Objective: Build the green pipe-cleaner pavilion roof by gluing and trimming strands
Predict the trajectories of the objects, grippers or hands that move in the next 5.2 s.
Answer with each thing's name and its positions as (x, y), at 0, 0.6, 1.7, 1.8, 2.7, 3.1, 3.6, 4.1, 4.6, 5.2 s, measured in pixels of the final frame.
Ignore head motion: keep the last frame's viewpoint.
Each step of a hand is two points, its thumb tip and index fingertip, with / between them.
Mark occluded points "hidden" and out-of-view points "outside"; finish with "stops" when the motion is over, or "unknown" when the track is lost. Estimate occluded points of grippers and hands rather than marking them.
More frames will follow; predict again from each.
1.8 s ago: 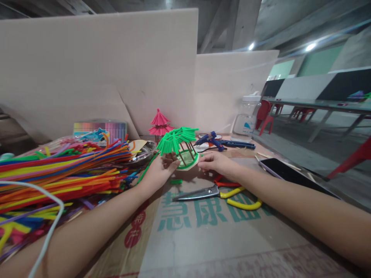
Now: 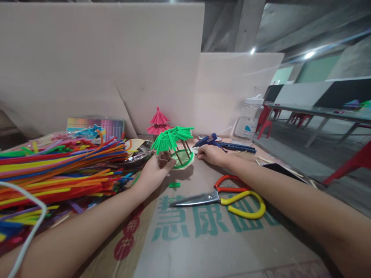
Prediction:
green pipe-cleaner pavilion: (174, 146) (175, 147) (175, 147) (176, 147) (178, 150) (183, 155) stops
left hand: (177, 160)/(172, 160) (177, 160)/(173, 161) (177, 161)/(173, 162) (178, 161)/(173, 162) (178, 164)/(174, 160) (174, 166)/(168, 162) (199, 186)/(196, 175) (192, 180)/(193, 185) (194, 180)/(189, 184) (194, 186)/(191, 188)
right hand: (199, 158)/(199, 159) (213, 136)/(218, 140) (219, 178)/(200, 177) (218, 173)/(204, 170) (206, 179)/(204, 182) (207, 166)/(210, 161) (204, 165)/(202, 169) (202, 171)/(199, 166) (205, 171)/(199, 164) (191, 191)/(188, 194)

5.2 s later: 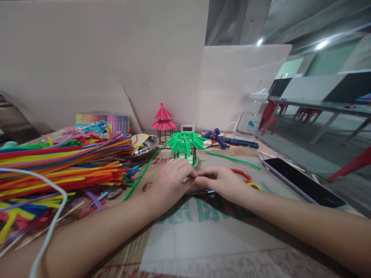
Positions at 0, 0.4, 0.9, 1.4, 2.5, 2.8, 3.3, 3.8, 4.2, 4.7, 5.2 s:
left hand: (197, 177)/(193, 179) (201, 182)/(206, 176) (201, 178)/(201, 166) (197, 175)/(196, 175) (175, 152)/(175, 165) (165, 147)/(166, 151) (175, 160)/(176, 151) (177, 161)/(177, 154) (178, 160)/(179, 152) (177, 160)/(177, 155) (178, 162)/(176, 157)
right hand: (194, 181)/(191, 184) (204, 164)/(204, 171) (200, 169)/(206, 174) (198, 171)/(199, 185) (201, 165)/(206, 176) (206, 160)/(206, 164) (212, 155)/(215, 158) (211, 155)/(217, 156) (218, 160)/(210, 159) (287, 103)/(281, 92) (209, 164)/(207, 166)

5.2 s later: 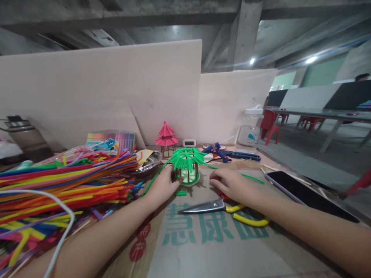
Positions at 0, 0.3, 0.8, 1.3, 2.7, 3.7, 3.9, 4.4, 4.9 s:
blue hot glue gun: (214, 149) (214, 149) (214, 149) (218, 143) (224, 178) stops
left hand: (182, 178)/(180, 173) (181, 178)/(180, 170) (181, 177)/(184, 170) (181, 176)/(181, 166) (180, 173)/(179, 161) stops
right hand: (212, 179)/(211, 182) (212, 181)/(212, 184) (216, 157)/(216, 150) (216, 150)/(215, 150) (215, 183)/(218, 179) stops

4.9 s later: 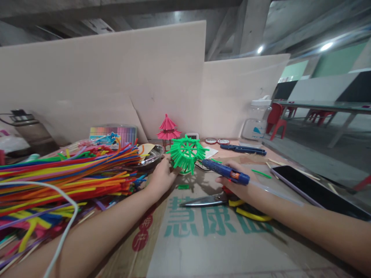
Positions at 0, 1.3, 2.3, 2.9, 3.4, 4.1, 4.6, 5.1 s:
right hand: (216, 177)/(219, 175) (219, 176)/(220, 168) (218, 177)/(219, 172) (217, 176)/(219, 173) (218, 176)/(220, 171) (218, 176)/(219, 167) (216, 177)/(217, 169) (219, 175)/(222, 171)

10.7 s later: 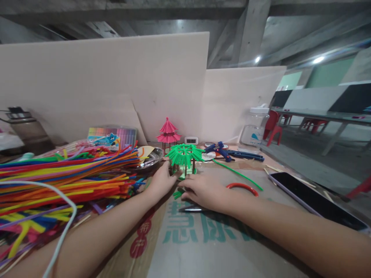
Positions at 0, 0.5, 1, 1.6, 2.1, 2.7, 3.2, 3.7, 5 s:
short green pipe-cleaner piece: (179, 193) (182, 192) (183, 195) (201, 161) (205, 160) (205, 162) (204, 163) (203, 163) hidden
left hand: (182, 171)/(179, 166) (182, 172)/(179, 166) (182, 172)/(179, 167) (183, 173)/(180, 167) (183, 174)/(181, 168) (184, 174)/(182, 171) (184, 174)/(182, 171) (184, 174)/(180, 173) (184, 175)/(182, 170)
right hand: (182, 195)/(178, 189) (188, 190)/(184, 192) (187, 193)/(185, 196) (205, 155)/(205, 155) (209, 154)/(204, 149) (207, 166)/(211, 174) (206, 167)/(210, 174) (206, 168)/(209, 175) (205, 170)/(196, 162)

